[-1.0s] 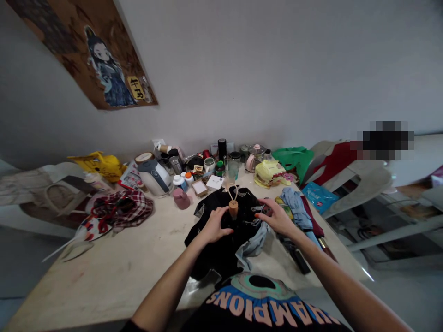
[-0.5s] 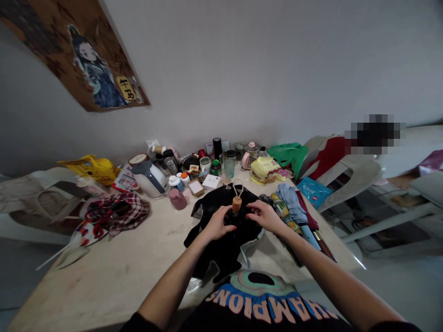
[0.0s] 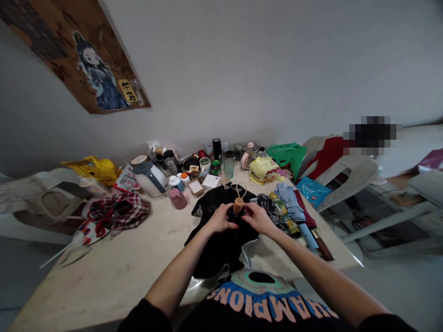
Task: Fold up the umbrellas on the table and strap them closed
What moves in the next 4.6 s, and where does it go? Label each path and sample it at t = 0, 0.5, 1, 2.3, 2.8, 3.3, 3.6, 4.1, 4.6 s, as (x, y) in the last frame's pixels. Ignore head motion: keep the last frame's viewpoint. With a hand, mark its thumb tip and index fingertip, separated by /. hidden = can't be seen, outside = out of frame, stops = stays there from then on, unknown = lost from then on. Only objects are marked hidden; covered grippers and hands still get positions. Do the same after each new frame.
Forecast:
gray umbrella with black lining and wooden handle: (230, 230) (229, 234) (228, 235) (225, 233) (225, 235) (223, 234) (222, 235) (228, 233) (226, 231)
left hand: (237, 229)/(235, 205) (236, 232)/(235, 209) (227, 227)/(233, 210) (220, 201)/(222, 202) (226, 213)/(232, 214) (194, 242)/(197, 229) (213, 224)/(215, 224) (223, 220)/(226, 218) (188, 211)/(187, 209)
right hand: (245, 218)/(241, 208) (242, 238)/(235, 211) (231, 226)/(231, 209) (233, 222)/(234, 208) (228, 220)/(229, 211) (229, 215)/(232, 208) stops

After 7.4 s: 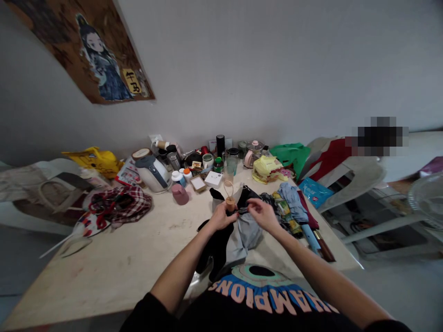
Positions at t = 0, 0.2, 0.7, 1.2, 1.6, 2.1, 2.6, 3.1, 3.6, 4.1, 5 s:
left hand: (237, 214)/(237, 209) (239, 216)/(239, 211) (240, 218)/(242, 208) (246, 224)/(240, 226) (241, 220)/(235, 206) (237, 219)/(229, 191) (223, 250)/(225, 247) (237, 221)/(229, 209) (213, 240)/(217, 227) (206, 233)/(211, 222) (224, 215)/(228, 214)
right hand: (250, 208)/(246, 203) (259, 202)/(256, 199) (244, 214)/(240, 210) (248, 199)/(245, 199) (241, 222)/(231, 210) (232, 211)/(235, 205) (232, 209)/(235, 206) (232, 220)/(231, 204) (234, 212)/(236, 209) (232, 214)/(233, 209) (228, 217)/(227, 210)

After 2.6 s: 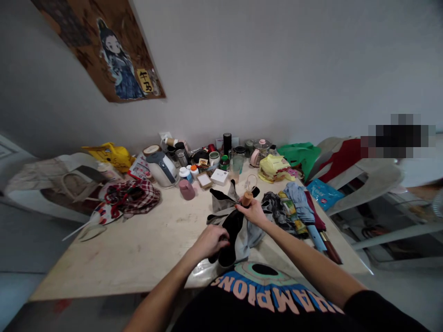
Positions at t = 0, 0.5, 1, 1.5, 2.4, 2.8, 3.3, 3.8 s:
left hand: (227, 244)/(229, 241) (241, 218)/(234, 206) (217, 233)/(222, 222) (211, 227)/(216, 217) (229, 211)/(233, 210) (235, 215)/(234, 208) (238, 215)/(235, 209) (207, 230)/(204, 233)
right hand: (237, 205)/(239, 202) (236, 216)/(236, 201) (238, 209)/(240, 205) (237, 210)/(238, 205) (232, 213)/(232, 206) (237, 206)/(239, 205) (233, 212)/(236, 208) (236, 208)/(240, 206)

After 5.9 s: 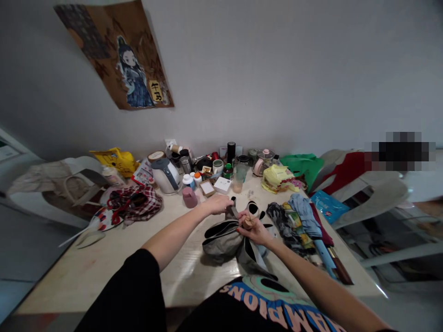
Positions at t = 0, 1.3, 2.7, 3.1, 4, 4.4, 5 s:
gray umbrella with black lining and wooden handle: (237, 237) (237, 236) (237, 227) (238, 218) (237, 217) (222, 192) (226, 190)
left hand: (227, 211)/(230, 209) (224, 193)/(230, 192) (229, 216)/(243, 233) (231, 215)/(238, 227) (234, 225)/(230, 233) (217, 220)/(215, 229) (227, 219)/(222, 224)
right hand: (238, 228)/(242, 229) (236, 228)/(238, 225) (230, 237)/(229, 235) (232, 237)/(225, 230) (236, 264)/(224, 250) (266, 218)/(273, 198) (265, 207)/(267, 189)

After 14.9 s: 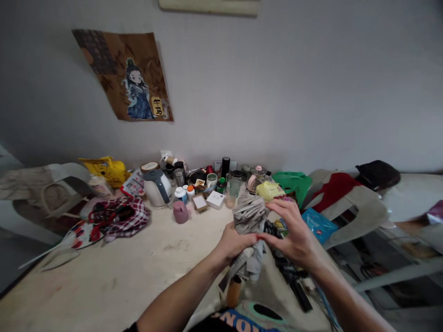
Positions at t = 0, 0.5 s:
gray umbrella with black lining and wooden handle: (248, 235) (268, 240)
left hand: (260, 240)/(258, 226) (270, 255)/(258, 232)
right hand: (260, 230)/(263, 210) (261, 201)/(268, 200)

